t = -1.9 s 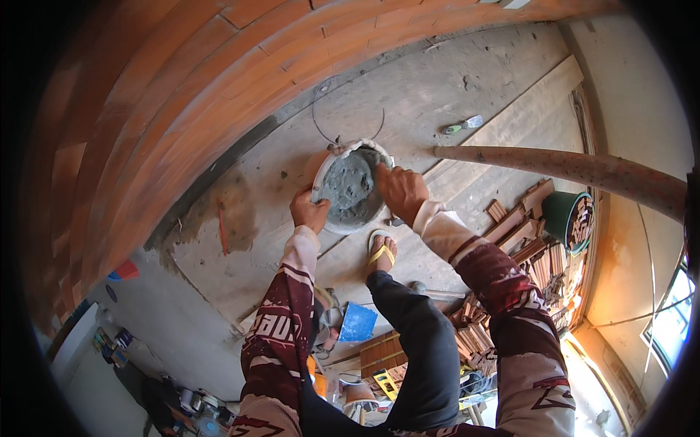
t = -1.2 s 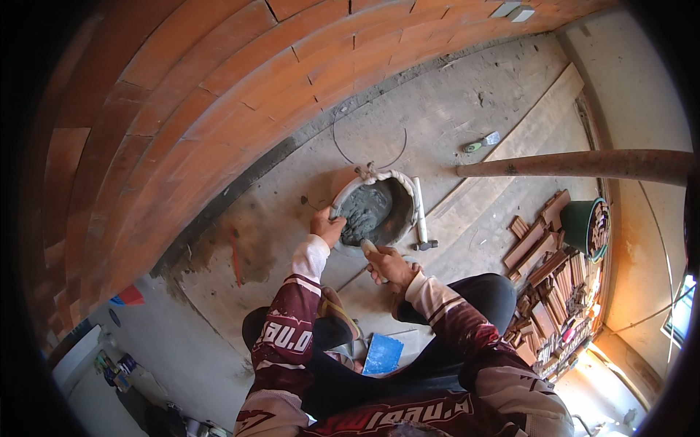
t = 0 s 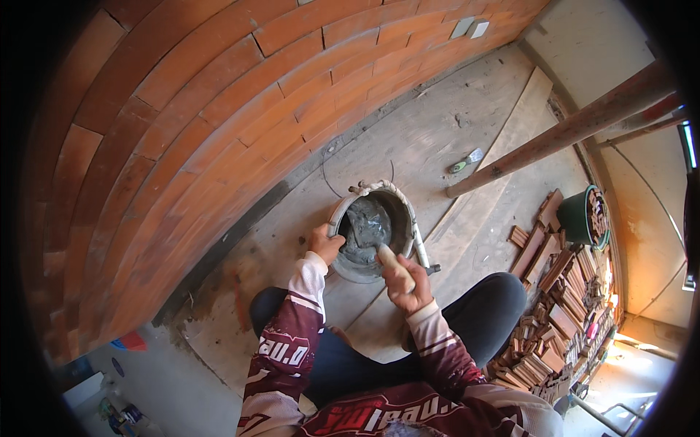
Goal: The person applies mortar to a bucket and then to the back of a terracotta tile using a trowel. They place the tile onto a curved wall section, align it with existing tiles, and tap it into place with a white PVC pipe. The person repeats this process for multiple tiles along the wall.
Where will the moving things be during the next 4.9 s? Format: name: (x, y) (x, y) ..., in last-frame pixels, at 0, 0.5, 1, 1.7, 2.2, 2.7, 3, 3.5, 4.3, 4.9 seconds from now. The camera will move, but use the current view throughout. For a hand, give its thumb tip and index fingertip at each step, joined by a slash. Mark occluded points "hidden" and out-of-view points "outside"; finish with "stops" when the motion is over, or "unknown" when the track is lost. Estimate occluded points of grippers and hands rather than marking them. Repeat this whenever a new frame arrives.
wooden-handled trowel: (380, 247) (391, 202) (406, 207) (385, 270) (371, 266) (382, 235) (402, 252) (395, 251) (381, 273) (387, 235)
left hand: (339, 237)/(336, 235) (357, 225)/(360, 207) (362, 233)/(367, 217) (353, 230)/(357, 219) (347, 232)/(353, 222) (341, 234)/(341, 227) (351, 227)/(353, 207) (353, 229)/(357, 202) (353, 230)/(359, 218) (335, 234)/(337, 218)
right hand: (402, 256)/(381, 256) (406, 225)/(407, 217) (412, 231)/(418, 226) (402, 289)/(403, 286) (387, 281)/(385, 287) (408, 247)/(384, 247) (422, 268)/(418, 268) (407, 278)/(407, 260) (397, 292)/(393, 286) (406, 248)/(392, 252)

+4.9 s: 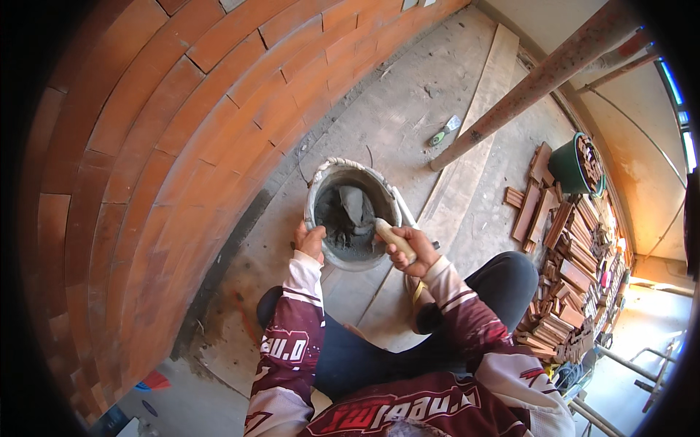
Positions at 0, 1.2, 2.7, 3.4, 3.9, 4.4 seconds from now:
mortar bucket: (352, 215) (367, 220) (360, 217) (362, 213) (366, 211) (365, 218)
wooden-handled trowel: (373, 222) (384, 233) (359, 229) (396, 232) (370, 219) (384, 197)
left hand: (321, 231)/(321, 215) (341, 230)/(342, 199) (330, 225)/(330, 204) (336, 220)/(335, 198) (343, 215)/(339, 190) (342, 214)/(341, 193)
right hand: (395, 231)/(381, 238) (401, 257)/(397, 247) (380, 239)/(365, 241) (427, 238)/(413, 243) (383, 238)/(383, 231) (402, 218)/(403, 214)

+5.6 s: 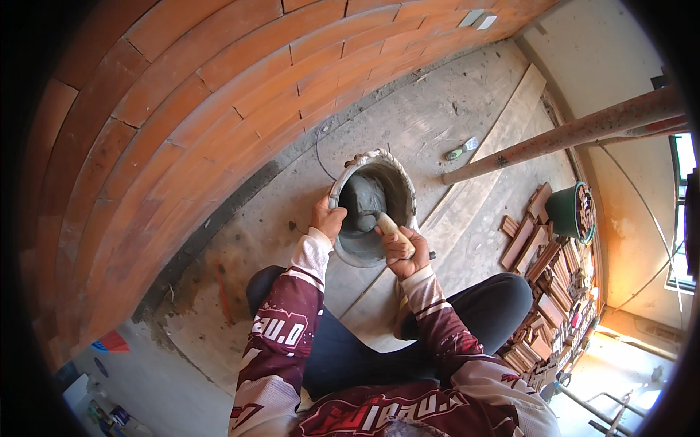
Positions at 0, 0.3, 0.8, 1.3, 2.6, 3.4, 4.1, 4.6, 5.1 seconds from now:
mortar bucket: (372, 210) (373, 210) (374, 209) (373, 219) (375, 211) (380, 214) (373, 214) (390, 213) (390, 213)
wooden-handled trowel: (377, 216) (399, 217) (398, 213) (405, 187) (389, 207) (390, 214) (360, 216) (374, 220) (374, 220)
left hand: (342, 211)/(348, 200) (346, 210)/(348, 186) (350, 207)/(350, 182) (360, 206)/(360, 188) (345, 210)/(347, 198) (353, 208)/(358, 186) (310, 202)/(310, 196) (295, 207)/(294, 205) (335, 241)/(337, 238)
right hand: (403, 228)/(378, 228) (434, 232)/(408, 231) (410, 244)/(409, 232) (410, 212)/(416, 206) (421, 220)/(400, 224) (399, 240)/(399, 232) (357, 240)/(358, 243) (498, 290)/(519, 274) (490, 254)/(499, 258)

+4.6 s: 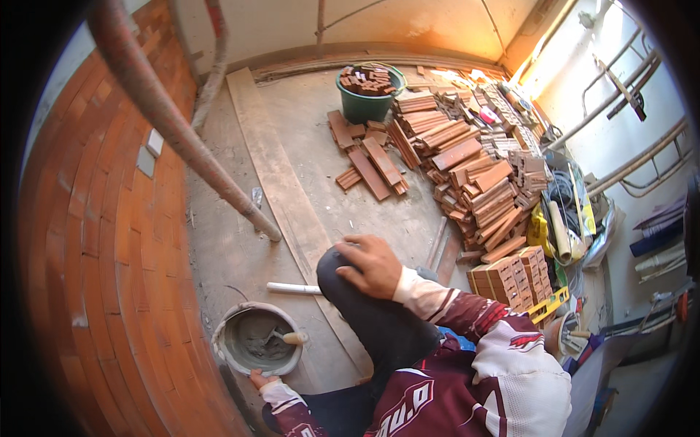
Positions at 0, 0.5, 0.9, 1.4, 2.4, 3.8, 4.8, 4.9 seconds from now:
long terracotta tile: (383, 162) (383, 162) (383, 162) (335, 173) (91, 283) hidden hidden hidden
left hand: (256, 367)/(256, 367) (290, 353)/(293, 347) (297, 361)/(298, 357) (298, 338)/(303, 333) (125, 345)/(120, 334) unknown
right hand: (343, 278)/(340, 246) (368, 207)/(378, 195) (375, 198)/(385, 188) (348, 196)/(346, 195) (137, 243)/(132, 239) unknown

